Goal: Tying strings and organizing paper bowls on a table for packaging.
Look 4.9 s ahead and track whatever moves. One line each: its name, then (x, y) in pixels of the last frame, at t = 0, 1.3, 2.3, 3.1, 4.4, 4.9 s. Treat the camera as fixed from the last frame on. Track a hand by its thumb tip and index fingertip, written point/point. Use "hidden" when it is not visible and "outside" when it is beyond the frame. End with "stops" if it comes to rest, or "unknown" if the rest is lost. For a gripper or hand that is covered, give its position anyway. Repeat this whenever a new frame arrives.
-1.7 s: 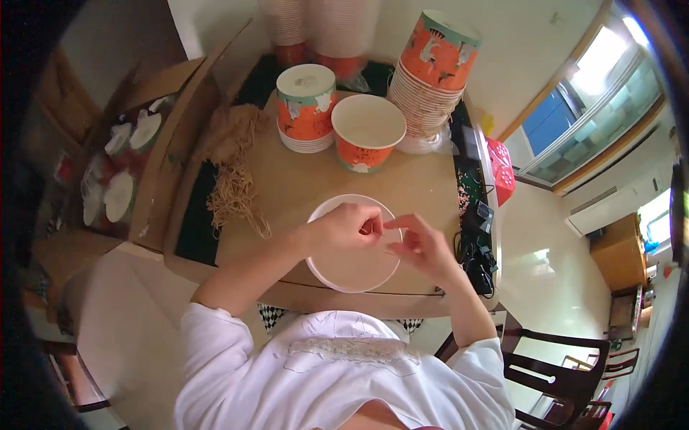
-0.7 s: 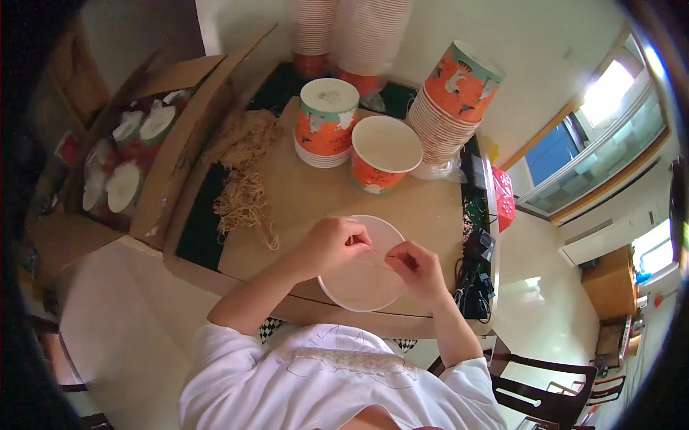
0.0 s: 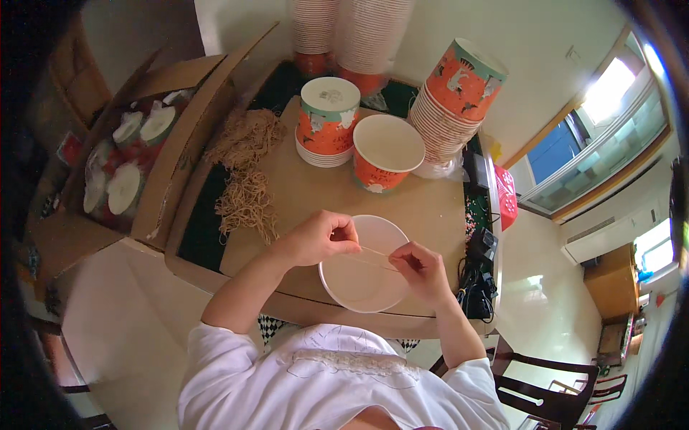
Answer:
paper bowl with white interior: (365, 263) (365, 267) (369, 265) (371, 267) (347, 247) (346, 247)
piece of twine: (374, 253) (372, 259) (377, 244) (375, 242) (390, 259) (378, 272)
left hand: (359, 250)/(350, 247) (359, 264)/(356, 258) (379, 238)/(383, 232) (364, 242)/(364, 236) (380, 285)/(401, 243) (378, 281)/(374, 261)
right hand: (395, 261)/(394, 259) (389, 264)/(387, 262) (388, 248)/(389, 243) (383, 243)/(385, 236) (392, 270)/(392, 267) (390, 267)/(389, 264)

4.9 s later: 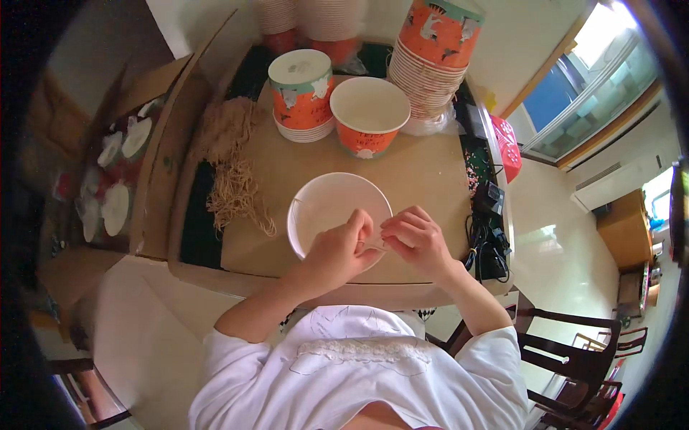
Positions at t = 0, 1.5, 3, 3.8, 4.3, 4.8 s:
paper bowl with white interior: (339, 221) (341, 204) (335, 209) (329, 207) stops
piece of twine: (377, 243) (372, 233) (372, 219) (364, 219) stops
left hand: (378, 254)/(371, 233) (366, 244)/(363, 242) (367, 213)/(370, 221) (356, 219)/(359, 219) (356, 226)/(364, 215) (355, 223)/(357, 218)
right hand: (390, 236)/(388, 234) (383, 222)/(380, 220) (375, 228)/(378, 221) (367, 227)/(371, 224) stops

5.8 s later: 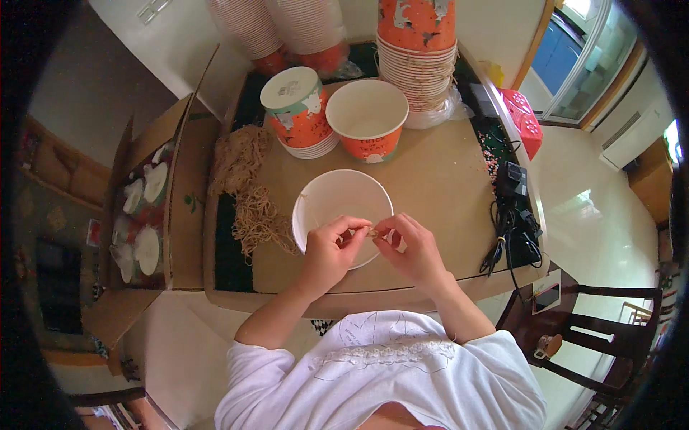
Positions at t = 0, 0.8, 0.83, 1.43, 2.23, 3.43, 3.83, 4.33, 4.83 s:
paper bowl with white interior: (342, 219) (346, 222) (346, 222) (346, 221) (349, 233) (348, 239) stops

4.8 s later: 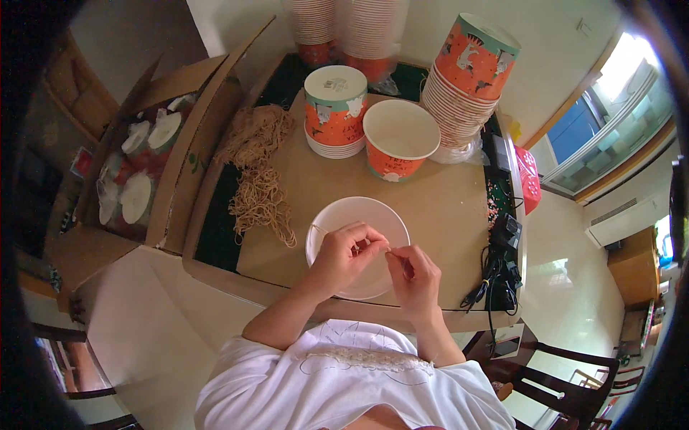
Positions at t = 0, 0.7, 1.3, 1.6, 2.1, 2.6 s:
paper bowl with white interior: (358, 248) (357, 247) (359, 251) (356, 251) (362, 249) (372, 252)
piece of twine: (384, 248) (381, 246) (380, 237) (371, 234) (380, 233) hidden
left hand: (382, 245)/(381, 244) (383, 248)/(381, 241) (356, 226)/(356, 228) (333, 208)/(337, 209) (336, 206)/(346, 208) (340, 220)/(340, 202)
right hand: (392, 257)/(395, 257) (399, 250)/(398, 247) (407, 259)/(411, 255) (408, 261)/(411, 258) (412, 258)/(413, 241) (426, 222)/(422, 218)

